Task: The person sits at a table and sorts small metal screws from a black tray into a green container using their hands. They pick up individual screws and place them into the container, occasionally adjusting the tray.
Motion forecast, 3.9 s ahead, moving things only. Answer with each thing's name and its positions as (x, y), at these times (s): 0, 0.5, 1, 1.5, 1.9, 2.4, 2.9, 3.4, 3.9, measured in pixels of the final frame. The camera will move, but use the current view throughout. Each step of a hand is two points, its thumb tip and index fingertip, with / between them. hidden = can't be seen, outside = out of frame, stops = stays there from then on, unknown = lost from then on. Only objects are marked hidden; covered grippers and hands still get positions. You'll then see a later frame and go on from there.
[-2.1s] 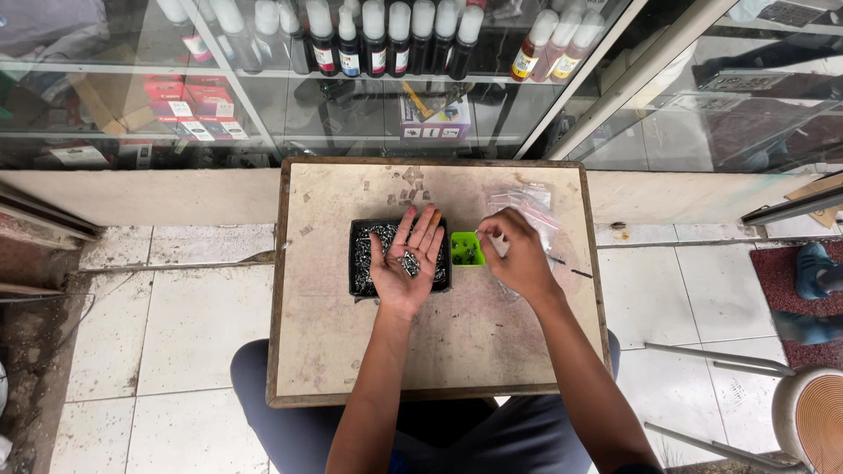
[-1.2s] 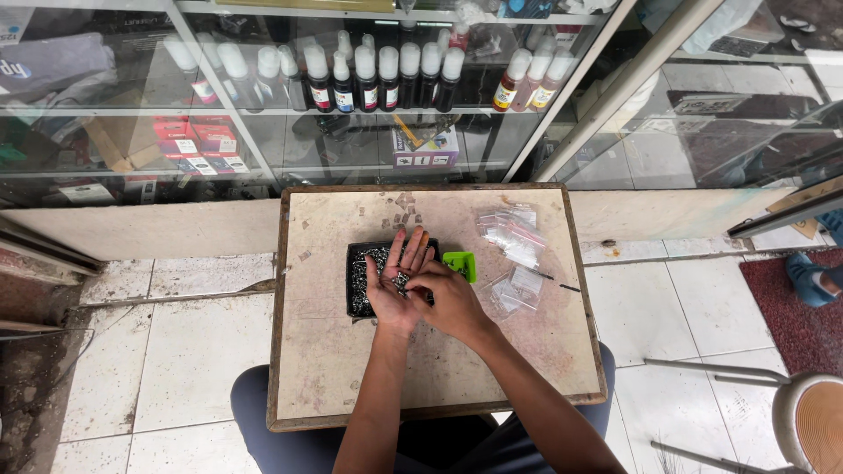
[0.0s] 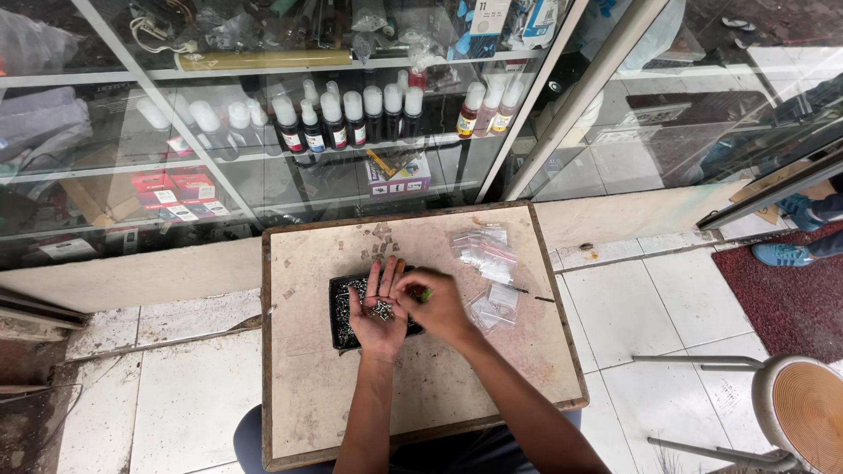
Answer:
handful of small metal screws: (381, 311) (382, 309) (382, 311) (381, 311) (381, 310) (370, 310) (364, 314) (361, 318) hidden
left hand: (348, 287)/(378, 261) (349, 286)/(379, 261) (347, 288)/(379, 262) (343, 289)/(380, 260) (341, 289)/(378, 260) (330, 289)/(363, 257) (338, 281)/(352, 303) (329, 286)/(347, 311) (352, 292)/(363, 294)
right hand: (398, 296)/(393, 288) (447, 276)/(458, 265) (441, 289)/(437, 282) (395, 301)/(387, 295) (391, 310)/(385, 306) (421, 286)/(419, 279) (458, 268)/(456, 268) (451, 276)/(452, 277) (424, 295)/(426, 295)

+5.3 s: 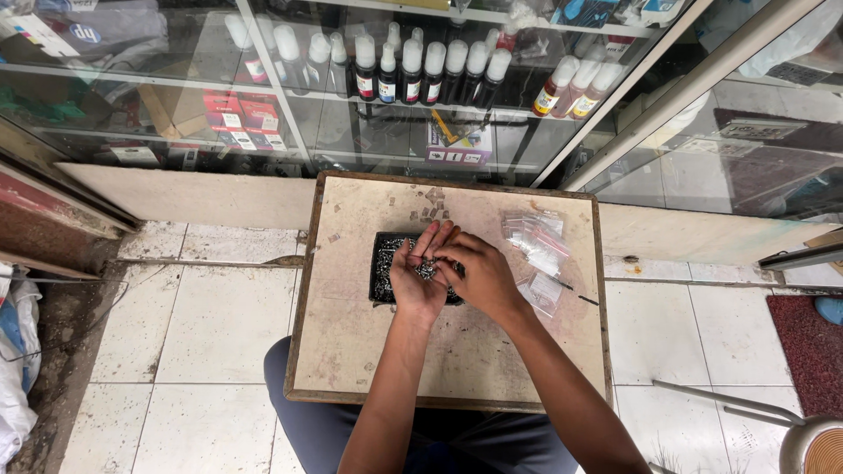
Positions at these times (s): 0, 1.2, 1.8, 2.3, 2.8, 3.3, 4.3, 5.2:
left hand: (406, 242)/(435, 224) (393, 243)/(430, 226) (386, 245)/(425, 225) (384, 245)/(425, 224) (378, 249)/(425, 226) stops
right hand: (440, 263)/(433, 253) (436, 264)/(427, 255) (422, 278)/(421, 271) (431, 270)/(428, 263) (474, 264)/(473, 252) (426, 281)/(424, 272) (423, 271)/(421, 264) (513, 252)/(503, 256)

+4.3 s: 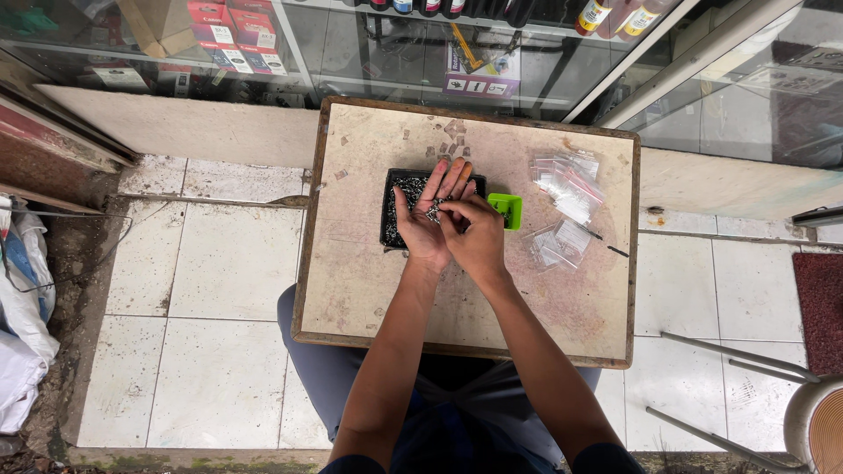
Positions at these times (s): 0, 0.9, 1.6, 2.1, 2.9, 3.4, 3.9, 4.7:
left hand: (391, 188)/(446, 162) (391, 189)/(442, 162) (400, 186)/(444, 164) (406, 185)/(448, 164) (407, 185)/(446, 164) (407, 184)/(447, 164) (414, 182)/(452, 165) (427, 180)/(460, 166)
right hand: (440, 214)/(438, 206) (544, 196)/(532, 200) (467, 214)/(466, 203) (456, 217)/(458, 210) (535, 194)/(537, 191) (526, 203)/(527, 192) (484, 211)/(481, 199) (468, 204)/(463, 199)

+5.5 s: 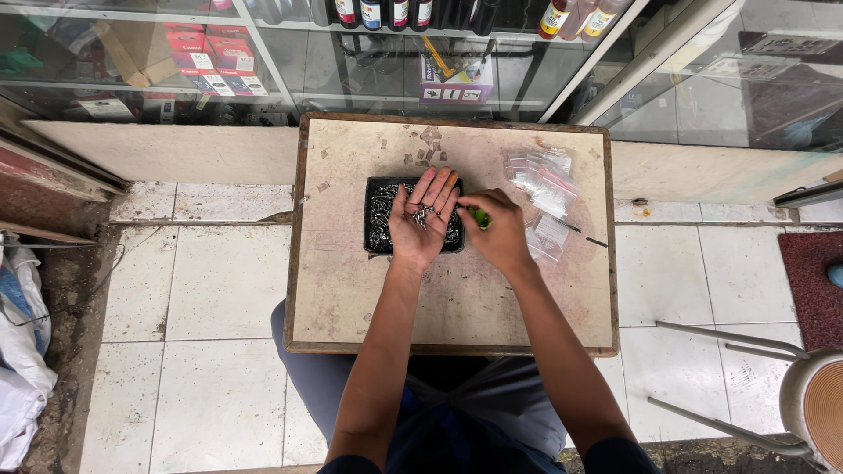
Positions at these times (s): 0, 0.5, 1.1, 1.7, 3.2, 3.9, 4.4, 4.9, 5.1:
right hand: (460, 210)/(455, 201) (441, 220)/(436, 211) (484, 259)/(483, 247) (441, 217)/(441, 213) (487, 203)/(486, 197) (442, 211)/(438, 202) (464, 200)/(460, 196) (435, 216)/(431, 202) (427, 210)/(418, 201)

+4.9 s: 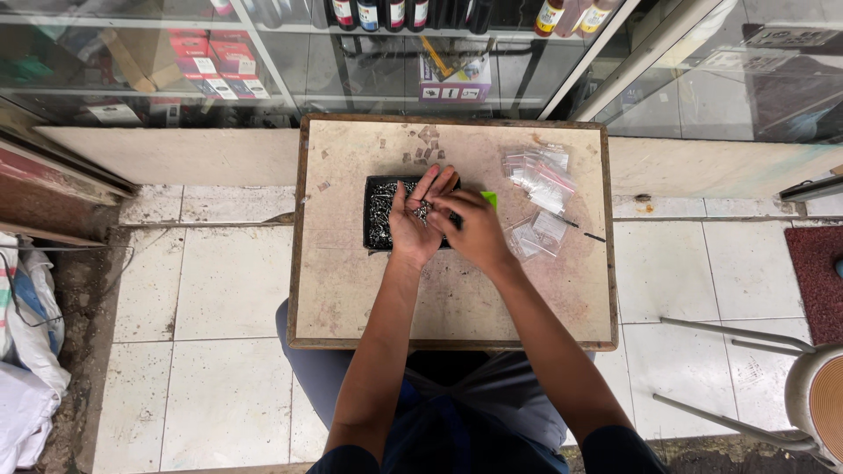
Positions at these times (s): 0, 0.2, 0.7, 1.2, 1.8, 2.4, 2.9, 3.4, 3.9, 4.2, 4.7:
left hand: (398, 180)/(436, 165) (405, 182)/(434, 171) (398, 180)/(430, 175) (408, 174)/(416, 198) (387, 186)/(426, 169) (386, 185)/(429, 167) (392, 182)/(433, 165) (391, 184)/(431, 167) (394, 183)/(435, 169) (400, 183)/(441, 171) (401, 182)/(443, 173)
right hand: (433, 213)/(428, 199) (424, 207)/(416, 199) (433, 207)/(428, 193) (495, 195)/(480, 188) (464, 203)/(454, 192) (456, 203)/(453, 197) (437, 225)/(436, 217) (476, 201)/(475, 193) (465, 204)/(458, 194) (440, 217)/(431, 203) (439, 214)/(437, 207)

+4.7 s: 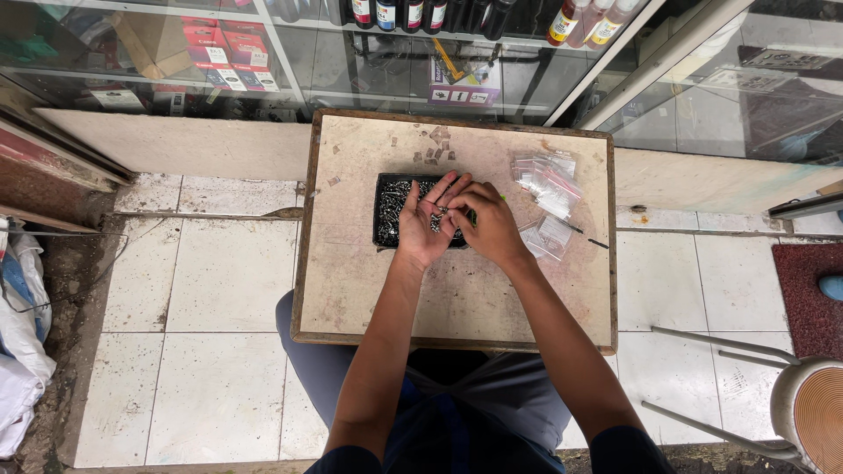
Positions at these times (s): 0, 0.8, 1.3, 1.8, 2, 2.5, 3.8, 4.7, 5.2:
right hand: (450, 213)/(449, 206) (448, 218)/(443, 211) (448, 221)/(443, 212) (442, 222)/(442, 214) (441, 221)/(443, 215) (468, 195)/(460, 189) (502, 202)/(496, 198) (494, 212)/(499, 203) (497, 210)/(501, 205)

